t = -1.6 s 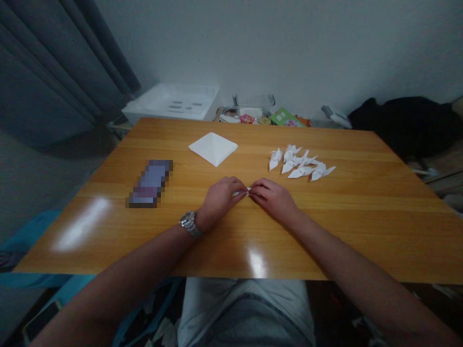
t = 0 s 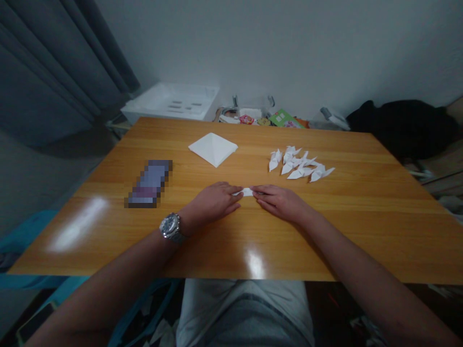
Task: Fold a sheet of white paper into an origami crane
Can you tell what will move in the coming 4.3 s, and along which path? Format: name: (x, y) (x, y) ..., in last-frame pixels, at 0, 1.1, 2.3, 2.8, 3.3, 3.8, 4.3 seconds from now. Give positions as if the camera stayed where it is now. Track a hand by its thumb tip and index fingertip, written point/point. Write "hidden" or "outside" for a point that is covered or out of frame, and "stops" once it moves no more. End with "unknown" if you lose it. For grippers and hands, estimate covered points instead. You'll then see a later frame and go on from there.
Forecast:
left hand: (240, 206)/(243, 198) (245, 203)/(248, 187) (245, 206)/(246, 187) (245, 202)/(246, 187) (244, 196)/(246, 189) (243, 195)/(246, 194) (244, 194)/(247, 195)
right hand: (260, 201)/(250, 199) (258, 197)/(252, 187) (261, 198)/(258, 181) (259, 193)/(254, 182) (256, 197)/(248, 191) (255, 196)/(249, 194) (254, 194)/(251, 195)

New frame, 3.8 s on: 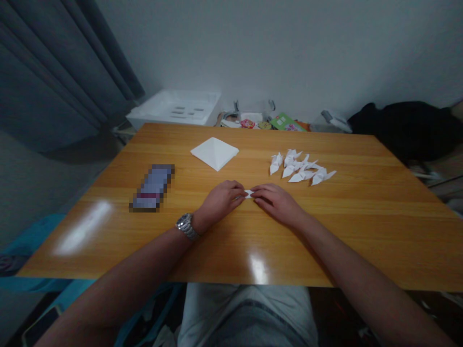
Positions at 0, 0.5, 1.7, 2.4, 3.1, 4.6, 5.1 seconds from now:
right hand: (256, 200)/(250, 198) (256, 197)/(252, 198) (253, 199)/(251, 197) (253, 200)/(252, 201) (253, 200)/(252, 201) (254, 197)/(255, 197) (258, 194)/(260, 194)

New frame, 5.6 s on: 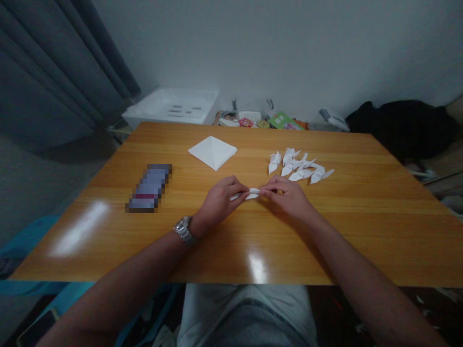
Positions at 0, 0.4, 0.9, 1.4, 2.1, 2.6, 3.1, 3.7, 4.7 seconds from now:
folded white paper: (252, 194) (251, 197) (251, 195) (252, 190) (250, 194) (250, 197) (243, 191) (248, 200) (247, 192)
left hand: (248, 194)/(248, 194) (251, 198)/(250, 197) (248, 195)/(248, 196) (247, 195)/(246, 194) (248, 195)/(246, 196) (251, 197)/(249, 197) (244, 188)/(240, 189) (252, 199)/(250, 198) (248, 193)/(243, 191)
right hand: (261, 191)/(258, 193) (255, 197)/(254, 196) (258, 195)/(253, 192) (260, 193)/(260, 192) (257, 196)/(255, 192) (256, 197)/(252, 197) (271, 181)/(269, 182) (259, 190)/(259, 192) (250, 199)/(254, 191)

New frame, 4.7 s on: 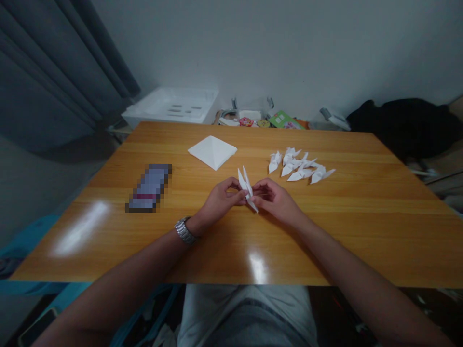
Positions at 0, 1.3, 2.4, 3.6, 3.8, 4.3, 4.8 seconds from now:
folded white paper: (247, 192) (250, 194) (249, 196) (254, 200) stops
left hand: (248, 192)/(243, 191) (247, 198)/(247, 196) (250, 203)/(249, 198) (250, 204)/(254, 203) (250, 204)/(253, 203) (251, 200)/(250, 196) (250, 198)/(248, 198)
right hand: (251, 199)/(254, 191) (256, 199)/(254, 195) (254, 201)/(254, 203) (256, 197)/(254, 201) stops

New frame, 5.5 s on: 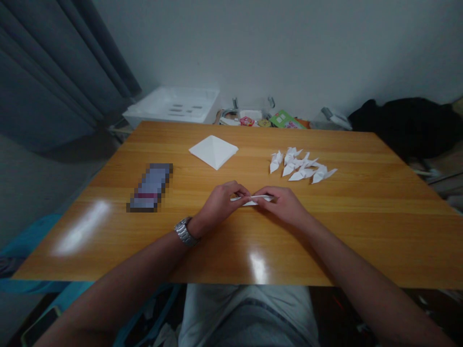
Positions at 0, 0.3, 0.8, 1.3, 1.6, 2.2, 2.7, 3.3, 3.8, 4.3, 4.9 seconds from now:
folded white paper: (252, 200) (252, 194) (252, 196) (252, 193) (253, 192) (253, 191) (252, 193) (251, 193) (250, 193) (249, 193) (255, 190)
left hand: (250, 199)/(248, 198) (249, 193)/(246, 191) (249, 193)/(246, 192) (245, 188)/(243, 190) (245, 189)/(243, 192) (246, 189)/(244, 189) (245, 190)/(244, 191) (245, 190)/(243, 193) (244, 189)/(242, 194) (242, 185)/(240, 191) (247, 201)/(253, 190)
right hand: (255, 199)/(253, 200) (258, 193)/(258, 196) (257, 195)/(256, 197) (260, 192)/(259, 194) (261, 191)/(260, 193) (260, 191)/(259, 195) (260, 192)/(259, 194) (258, 195)/(257, 196) (260, 195)/(260, 200) (257, 198)/(256, 198) (262, 191)/(259, 190)

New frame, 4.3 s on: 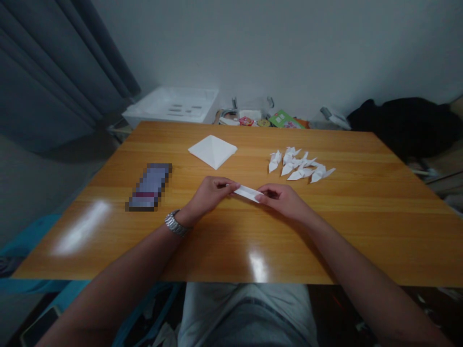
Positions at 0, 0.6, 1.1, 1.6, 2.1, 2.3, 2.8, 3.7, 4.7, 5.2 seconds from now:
folded white paper: (247, 193) (254, 190) (255, 188) (251, 187) (258, 190) (258, 190) (253, 193) (249, 196) (250, 198) (252, 200)
left hand: (240, 185)/(238, 191) (245, 201)/(252, 190) (252, 208)/(253, 189) (247, 206)/(252, 189) (247, 205)/(252, 190) (249, 206)/(253, 190) (248, 202)/(251, 187) (247, 204)/(250, 188) (246, 201)/(250, 194) (249, 203)/(250, 197)
right hand: (256, 198)/(255, 198) (261, 191)/(257, 190) (259, 191)/(254, 183) (250, 206)/(251, 185) (270, 211)/(270, 190) (272, 212)/(272, 191) (267, 225)/(261, 207) (256, 200)/(249, 197) stops

